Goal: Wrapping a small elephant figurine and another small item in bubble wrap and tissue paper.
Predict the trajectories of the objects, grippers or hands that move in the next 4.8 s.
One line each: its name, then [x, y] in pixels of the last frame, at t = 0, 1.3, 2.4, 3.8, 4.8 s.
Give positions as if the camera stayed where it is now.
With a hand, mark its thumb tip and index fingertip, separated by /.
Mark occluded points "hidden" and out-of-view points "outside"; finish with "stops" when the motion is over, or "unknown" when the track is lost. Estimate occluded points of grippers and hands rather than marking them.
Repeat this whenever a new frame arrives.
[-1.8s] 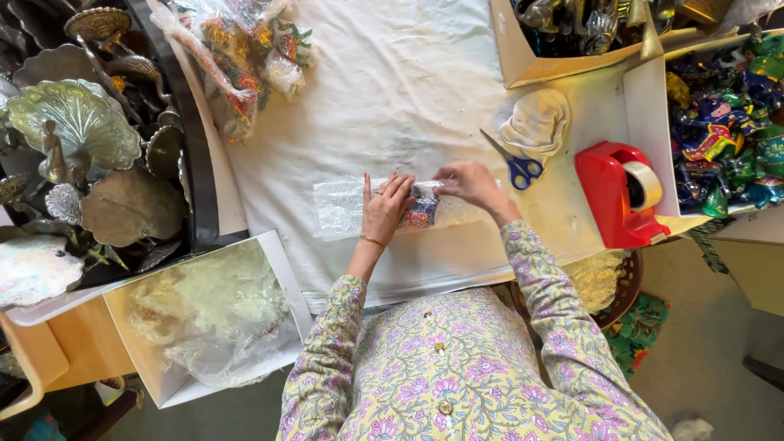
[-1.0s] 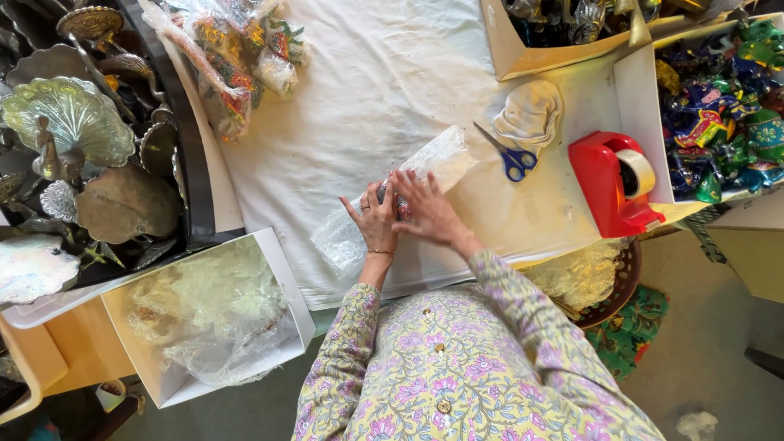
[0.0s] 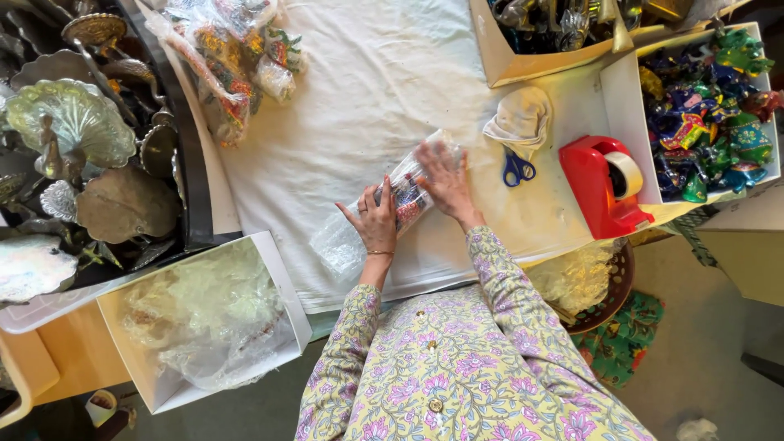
small figurine in bubble wrap: [397, 202] [398, 199] [398, 197] [385, 204] [387, 215]
left hand: [392, 197]/[386, 175] [392, 196]/[386, 176] [392, 198]/[386, 178] [390, 204]/[385, 195] [375, 201]/[367, 196]
right hand: [412, 184]/[411, 154] [422, 157]/[434, 147] [478, 136]/[496, 123] [387, 206]/[397, 183] [411, 200]/[409, 189]

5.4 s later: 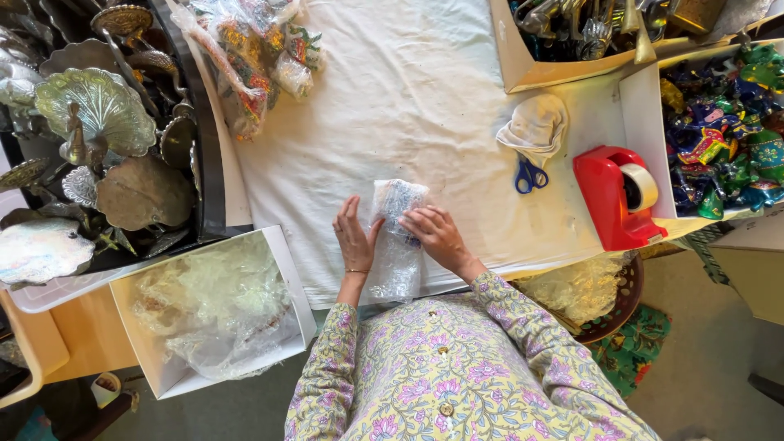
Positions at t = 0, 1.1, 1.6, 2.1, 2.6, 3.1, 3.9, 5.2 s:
small figurine in bubble wrap: [397, 225] [398, 229] [402, 174] [396, 174] [398, 172] [395, 171] [398, 173] [399, 166]
left hand: [383, 220]/[355, 196] [385, 223]/[369, 214] [393, 170]/[390, 166] [375, 249]/[356, 234] [409, 228]/[423, 211] [453, 255]/[455, 214] [434, 269]/[445, 247] [407, 168]/[400, 177]
right hand: [417, 227]/[402, 215] [421, 239]/[403, 227] [418, 188]/[413, 169] [412, 194]/[405, 170] [415, 182]/[407, 173] [414, 181]/[406, 172] [415, 182]/[407, 174] [429, 185]/[413, 178]

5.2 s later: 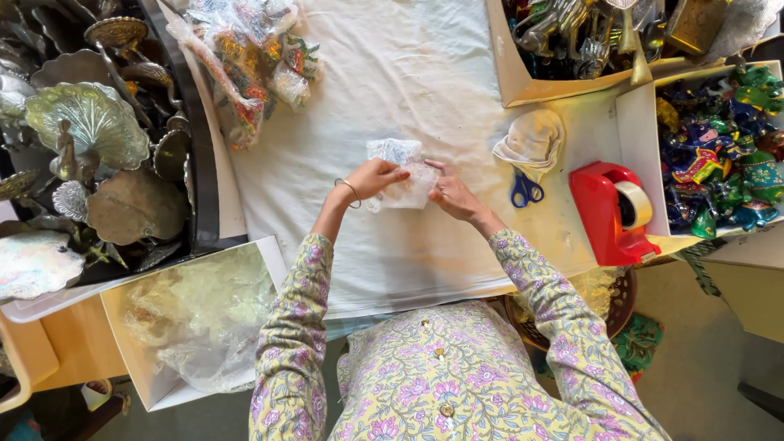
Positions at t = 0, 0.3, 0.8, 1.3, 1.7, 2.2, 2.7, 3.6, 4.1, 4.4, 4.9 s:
small figurine in bubble wrap: [399, 173] [400, 172] [399, 172] [403, 172] [402, 171] [404, 172] [403, 174] [399, 166] [413, 172] [418, 174] [415, 187]
left hand: [407, 175]/[400, 183] [379, 165]/[371, 138] [357, 169]/[352, 159] [395, 171]/[373, 139] [386, 173]/[370, 157] [404, 177]/[393, 142] [399, 167]/[384, 163] [388, 177]/[366, 174] [402, 185]/[392, 168] [404, 173]/[395, 165] [393, 186]/[391, 171]
right hand: [429, 192]/[413, 185] [423, 181]/[418, 179] [426, 173]/[422, 174] [424, 171]/[424, 174] [425, 162]/[426, 167] [424, 161]/[421, 163] [418, 159]/[421, 158] [431, 151]/[456, 140] [423, 172]/[426, 159] [421, 174]/[424, 162] [421, 183]/[417, 167]

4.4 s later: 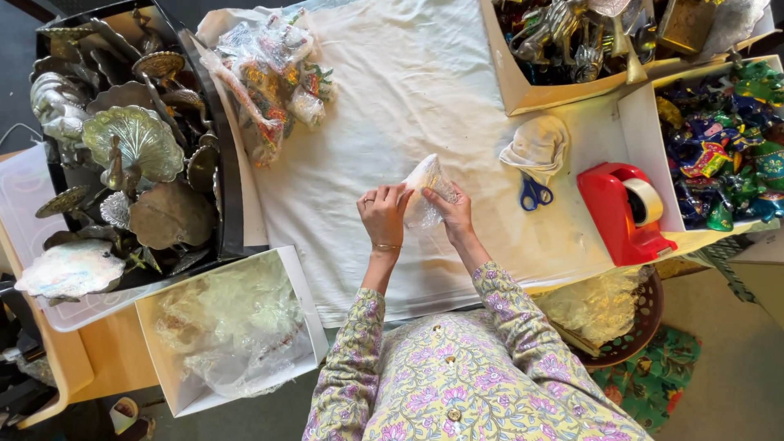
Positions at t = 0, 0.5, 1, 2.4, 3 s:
small figurine in bubble wrap: [424, 191] [422, 204] [400, 187] [398, 193] [392, 196]
left hand: [410, 191]/[402, 183] [400, 203]/[399, 190] [386, 204]/[383, 193] [386, 207]/[388, 198] [380, 210]/[386, 203]
right hand: [427, 191]/[430, 180] [427, 199]/[423, 185] [400, 228]/[401, 206] [423, 193]/[430, 187] [421, 199]/[417, 194]

